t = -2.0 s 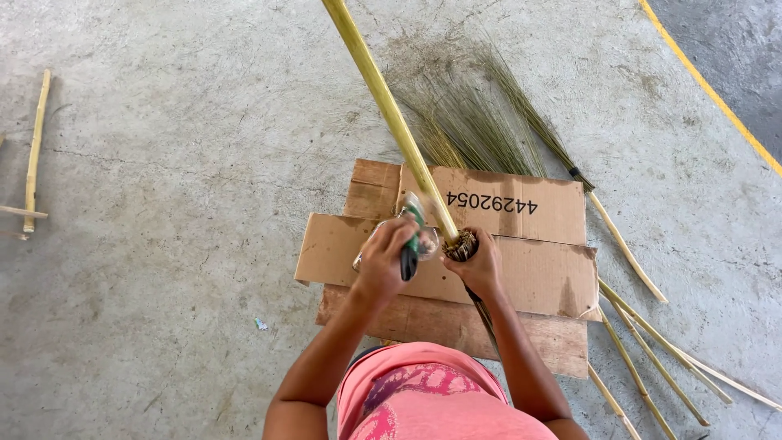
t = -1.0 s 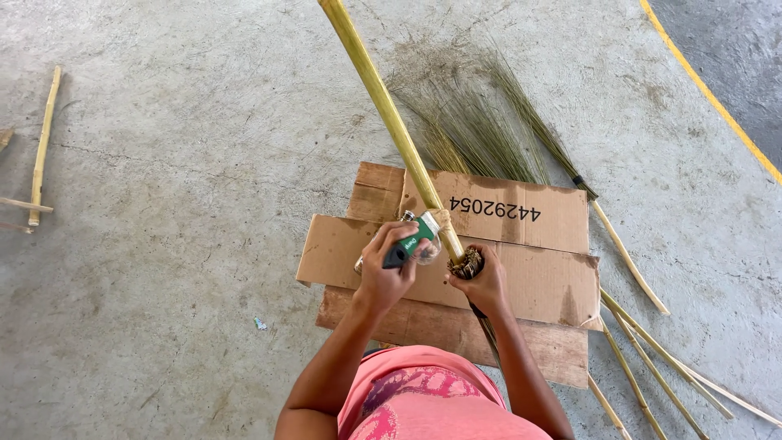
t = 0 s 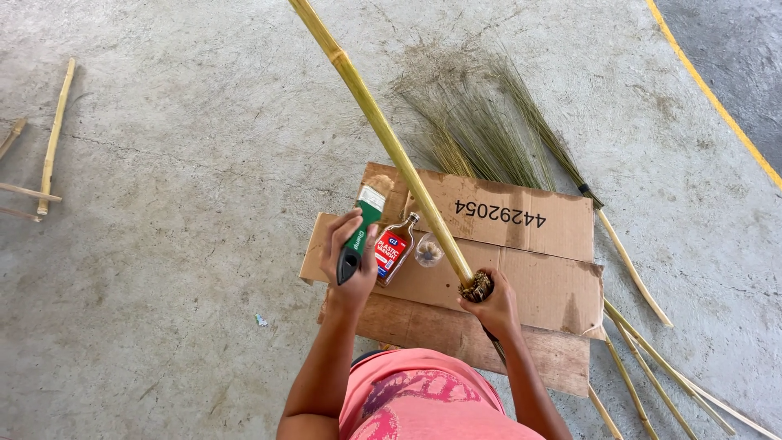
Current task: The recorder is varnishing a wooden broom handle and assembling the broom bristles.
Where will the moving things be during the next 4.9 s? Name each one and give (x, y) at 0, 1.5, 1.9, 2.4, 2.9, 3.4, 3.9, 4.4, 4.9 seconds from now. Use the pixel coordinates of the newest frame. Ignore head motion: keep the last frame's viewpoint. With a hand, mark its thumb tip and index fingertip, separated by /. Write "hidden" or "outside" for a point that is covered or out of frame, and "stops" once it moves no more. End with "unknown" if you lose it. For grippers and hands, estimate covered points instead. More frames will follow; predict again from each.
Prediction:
green-handled paintbrush: (365, 220) (378, 232) (383, 237) (387, 238) (391, 240) (402, 236) (412, 244) (419, 245) (447, 246)
broom with yellow bamboo handle: (468, 279) (595, 236) (576, 271) (559, 297) (552, 286) (558, 280) stops
broom with pale wooden handle: hidden (522, 398) (522, 398) (522, 398) (522, 398) (522, 398) (528, 369) (525, 357) (547, 393)
broom with dark green bamboo handle: hidden hidden hidden hidden hidden outside (508, 424) (508, 360) (522, 398)
left hand: (374, 229)/(363, 220) (385, 233)/(377, 227) (387, 238)/(380, 232) (391, 241)/(384, 234) (395, 243)/(388, 235) (405, 237)/(400, 230) (416, 246)/(409, 238) (424, 248)/(417, 241) (452, 252)/(446, 241)
right hand: (458, 299)/(477, 273) (566, 260)/(584, 263) (551, 290)/(574, 287) (533, 319)/(560, 304) (527, 311)/(558, 285) (541, 356)/(527, 381) (518, 384)/(520, 395) (489, 384)/(508, 391) (535, 343)/(551, 338)

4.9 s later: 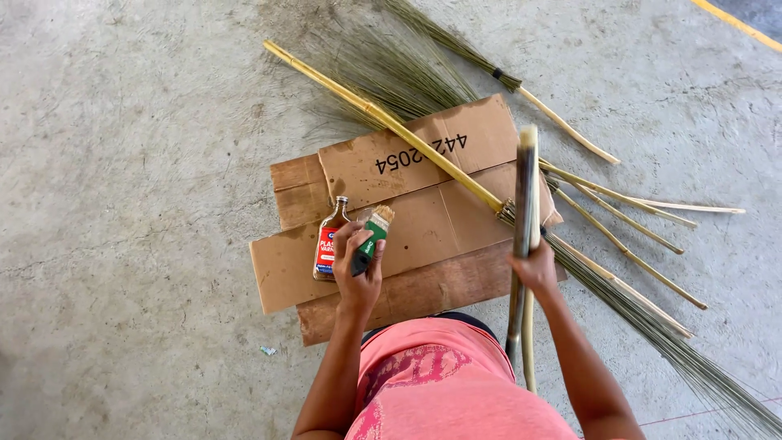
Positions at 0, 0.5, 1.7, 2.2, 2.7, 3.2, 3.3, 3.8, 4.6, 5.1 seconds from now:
green-handled paintbrush: (373, 236) (397, 215) (428, 167) (404, 154) (386, 149) (349, 127) (342, 124) (368, 132) (409, 201) (382, 180)
broom with pale wooden handle: (529, 312) (516, 310) (494, 288) (504, 305) (517, 304) (518, 332) (519, 333) (522, 335) (542, 296) (509, 273)
broom with dark green bamboo handle: (514, 312) (494, 283) (469, 273) (476, 291) (489, 296) (484, 311) (485, 311) (494, 315) (468, 293) (468, 293)
left hand: (381, 239)/(370, 232) (408, 220)/(408, 214) (466, 160)/(443, 162) (439, 146)/(409, 148) (421, 146)/(386, 141) (396, 117)/(361, 120) (387, 113)/(352, 117) (397, 123)/(368, 125) (437, 200)/(422, 198) (408, 171)/(395, 175)
right hand: (508, 258)/(520, 245) (481, 164)/(495, 151) (481, 236)/(463, 240) (467, 254)/(462, 264) (470, 248)/(467, 260) (485, 297)/(488, 304) (488, 308)/(493, 316) (490, 306)/(492, 308) (507, 226)/(501, 235) (450, 185)/(454, 202)

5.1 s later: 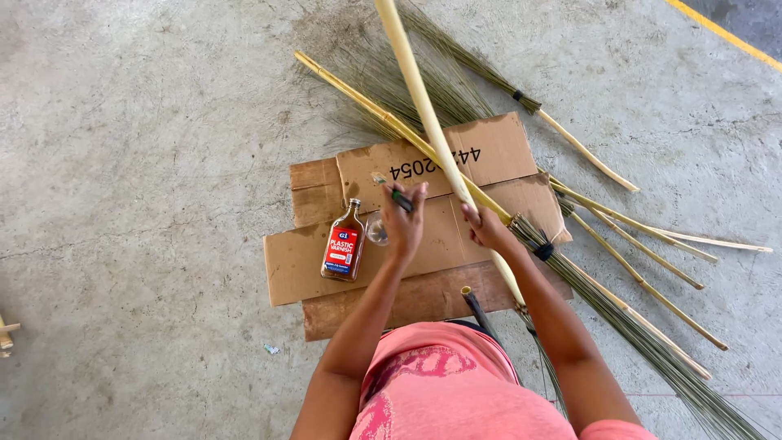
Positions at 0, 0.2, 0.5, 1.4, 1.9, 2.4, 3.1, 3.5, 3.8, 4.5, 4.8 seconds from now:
green-handled paintbrush: (396, 196) (368, 198) (332, 216) (326, 230) (331, 231) (335, 220) (337, 183) (366, 82) (350, 71) (338, 58) (304, 101)
broom with yellow bamboo handle: (510, 221) (510, 221) (510, 221) (501, 218) (541, 172) (584, 152) (641, 126) (558, 161) (528, 161) (513, 143) (497, 105)
broom with pale wooden handle: (517, 296) (486, 270) (434, 224) (463, 273) stops
left hand: (421, 188)/(408, 191) (388, 184)/(379, 191) (351, 201)/(342, 211) (339, 216)/(335, 226) (344, 214)/(339, 223) (352, 206)/(345, 215) (378, 176)/(353, 175) (450, 92)/(382, 68) (423, 51)/(368, 44) (384, 37)/(361, 40) (347, 75)/(324, 78)
right hand: (463, 205)/(467, 223) (416, 175)/(425, 187) (396, 187)/(401, 178) (509, 250)/(540, 225) (559, 206)/(583, 196) unknown

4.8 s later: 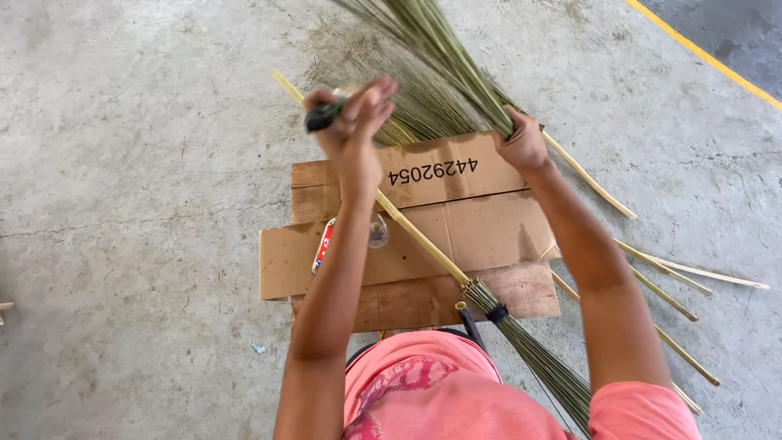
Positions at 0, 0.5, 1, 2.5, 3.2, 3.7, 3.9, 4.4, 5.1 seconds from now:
green-handled paintbrush: (328, 111) (276, 208) (236, 283) (299, 289) (340, 274) (345, 274) (351, 274) (352, 273) (362, 246)
broom with yellow bamboo handle: (507, 127) (572, 157) (540, 175) (566, 188) stops
broom with pale wooden handle: (464, 281) (464, 281) (464, 281) (464, 281) (445, 253) (548, 343) (542, 337) (500, 300) (499, 366)
left hand: (370, 91)/(348, 92) (295, 193)/(282, 199) (241, 268)/(237, 275) (309, 276)/(313, 283) (357, 274)/(344, 264) (361, 278)/(349, 267) (366, 278)/(354, 267) (361, 276)/(352, 266) (372, 244)/(365, 242)
right hand: (496, 128)/(495, 123) (512, 133)/(518, 121) (485, 160)/(495, 144) (481, 198)/(504, 160) (448, 258)/(447, 241) (494, 302)/(493, 282) (446, 266)/(451, 248) (405, 210)/(411, 194) (440, 231)/(448, 212)

